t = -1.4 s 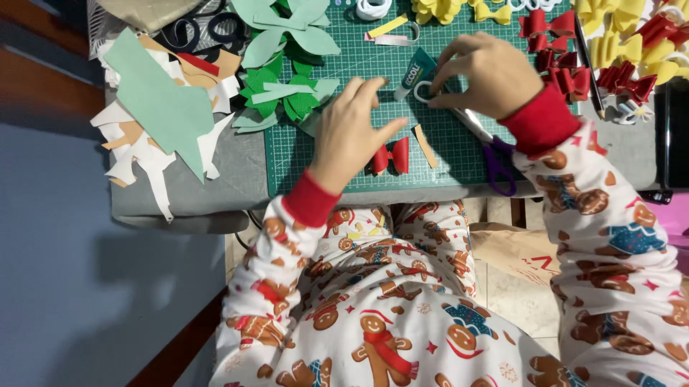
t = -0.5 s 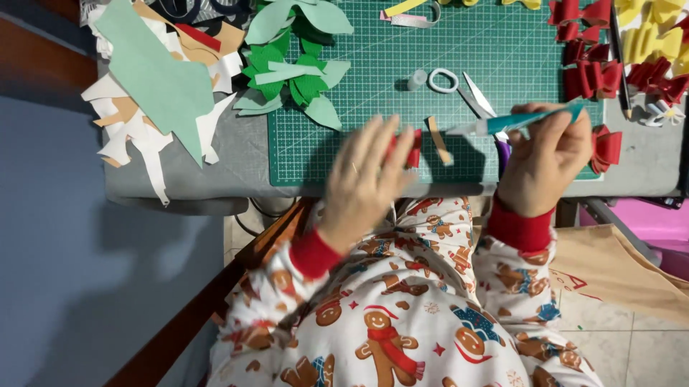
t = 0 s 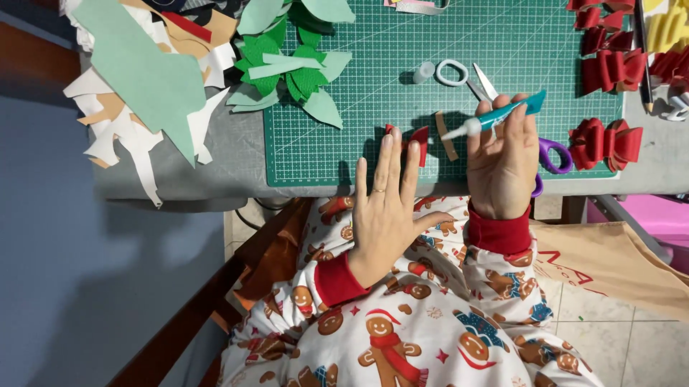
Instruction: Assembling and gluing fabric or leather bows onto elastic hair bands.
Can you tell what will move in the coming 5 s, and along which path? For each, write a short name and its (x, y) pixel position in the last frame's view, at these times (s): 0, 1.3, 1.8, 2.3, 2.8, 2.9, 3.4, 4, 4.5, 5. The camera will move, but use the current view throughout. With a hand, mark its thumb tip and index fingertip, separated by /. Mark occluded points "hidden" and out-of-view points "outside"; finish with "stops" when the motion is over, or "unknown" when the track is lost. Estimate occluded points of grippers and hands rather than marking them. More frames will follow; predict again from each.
teal glue tube: (500, 115) (455, 141) (453, 144) (451, 146) (454, 145) (455, 146) (457, 145) (478, 53) (458, 49) (459, 50)
white elastic hair band: (451, 73) (451, 73) (451, 73) (451, 73) (451, 73) (451, 73) (451, 73) (451, 73) (451, 73) (492, 73)
left hand: (451, 215)/(409, 140) (444, 212)/(420, 146) (443, 213)/(419, 148) (441, 213)/(417, 149) (441, 213)/(418, 151) (440, 212)/(418, 151) (440, 212)/(418, 150) (449, 208)/(424, 142) (456, 228)/(434, 148) (379, 169)/(365, 147)
right hand: (527, 112)/(517, 98) (464, 136)/(466, 135) (457, 139)/(461, 139) (456, 140)/(461, 141) (460, 141)/(464, 140) (461, 141)/(465, 141) (467, 139)/(470, 140) (493, 50)/(490, 43) (469, 63)/(475, 31) (501, 78)/(515, 70)

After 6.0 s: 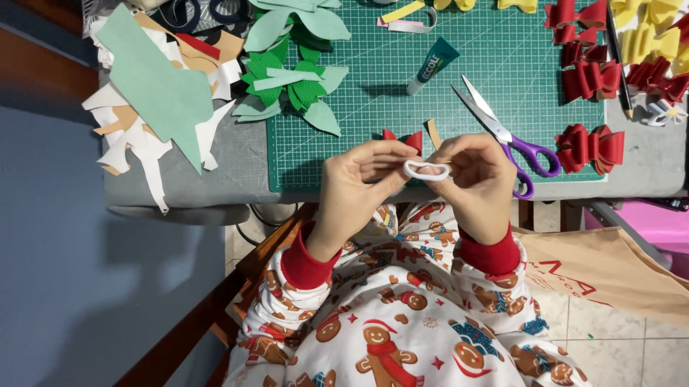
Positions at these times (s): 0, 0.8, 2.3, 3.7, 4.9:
white elastic hair band: (426, 170) (414, 147) (398, 145) stops
left hand: (409, 168)/(411, 150) (407, 142)/(399, 133) (387, 155)/(392, 150) (390, 186)/(394, 151) (382, 183)/(388, 147)
right hand: (428, 171)/(451, 150) (418, 147)/(426, 137) (402, 149)/(417, 144) (423, 209)/(432, 201) (420, 195)/(439, 151)

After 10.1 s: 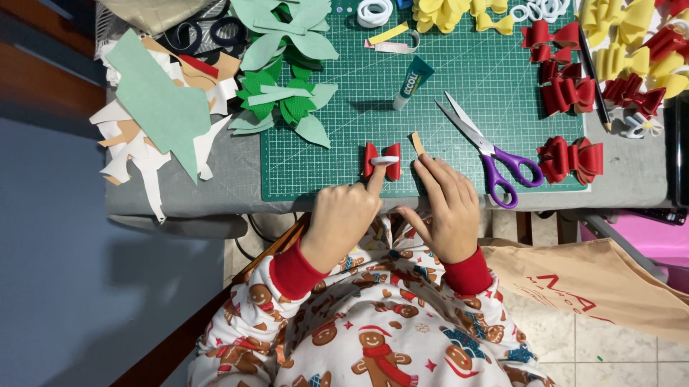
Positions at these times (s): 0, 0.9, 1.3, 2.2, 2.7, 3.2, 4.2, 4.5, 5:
narrow red leather strip with tan back: (418, 146) (418, 146) (418, 146) (418, 146) (418, 146) (418, 146) (420, 161) (417, 182) (432, 168)
right hand: (397, 205)/(420, 161) (397, 204)/(420, 161) (397, 205)/(421, 162) (397, 205)/(421, 162) (397, 205)/(421, 161) (397, 205)/(421, 161) (416, 215)/(423, 175) (431, 215)/(425, 194) (448, 178)/(452, 163)

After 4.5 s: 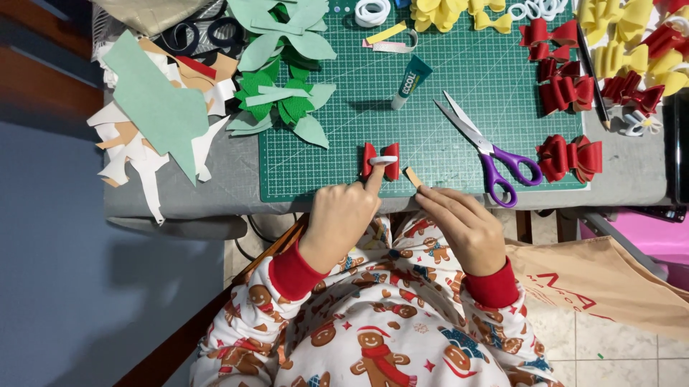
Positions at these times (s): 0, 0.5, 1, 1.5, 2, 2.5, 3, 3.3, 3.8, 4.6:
narrow red leather strip with tan back: (415, 180) (430, 165) (417, 130) (406, 135) stops
right hand: (429, 212)/(423, 191) (445, 176)/(449, 161) (428, 149)/(427, 138) (415, 157)/(413, 146) stops

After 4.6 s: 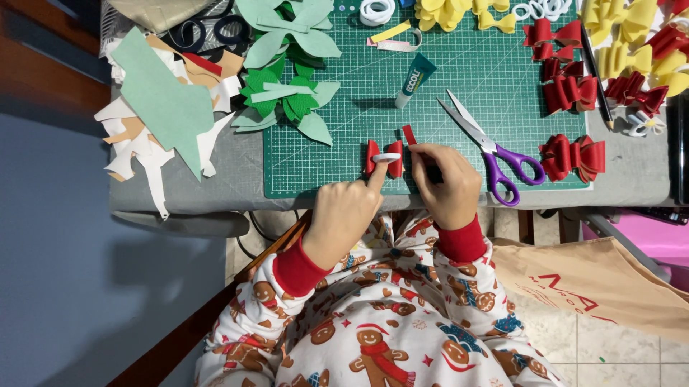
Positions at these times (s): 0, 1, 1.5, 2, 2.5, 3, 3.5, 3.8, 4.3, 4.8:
teal glue tube: (416, 77) (416, 77) (416, 77) (416, 77) (416, 77) (416, 77) (416, 77) (418, 72) (510, 91) (516, 111)
narrow red leather strip with tan back: (410, 138) (410, 138) (409, 138) (409, 125) (413, 124) (391, 178) (393, 156) (395, 142) (398, 117) (402, 163)
left hand: (372, 191)/(382, 156) (371, 190)/(382, 155) (371, 188)/(381, 153) (375, 187)/(379, 154) (373, 184)/(383, 159) (396, 190)/(402, 173) (370, 87)/(382, 73) (412, 97)/(402, 83) (406, 106)/(412, 77) (403, 156)/(419, 148)
right hand: (417, 157)/(417, 147) (416, 157)/(417, 147) (416, 157)/(416, 147) (394, 155)/(408, 128) (397, 154)/(413, 126) (409, 188)/(416, 190) (430, 67)/(448, 48) (431, 55)/(438, 55) (561, 89)/(541, 80) (552, 113)/(539, 89)

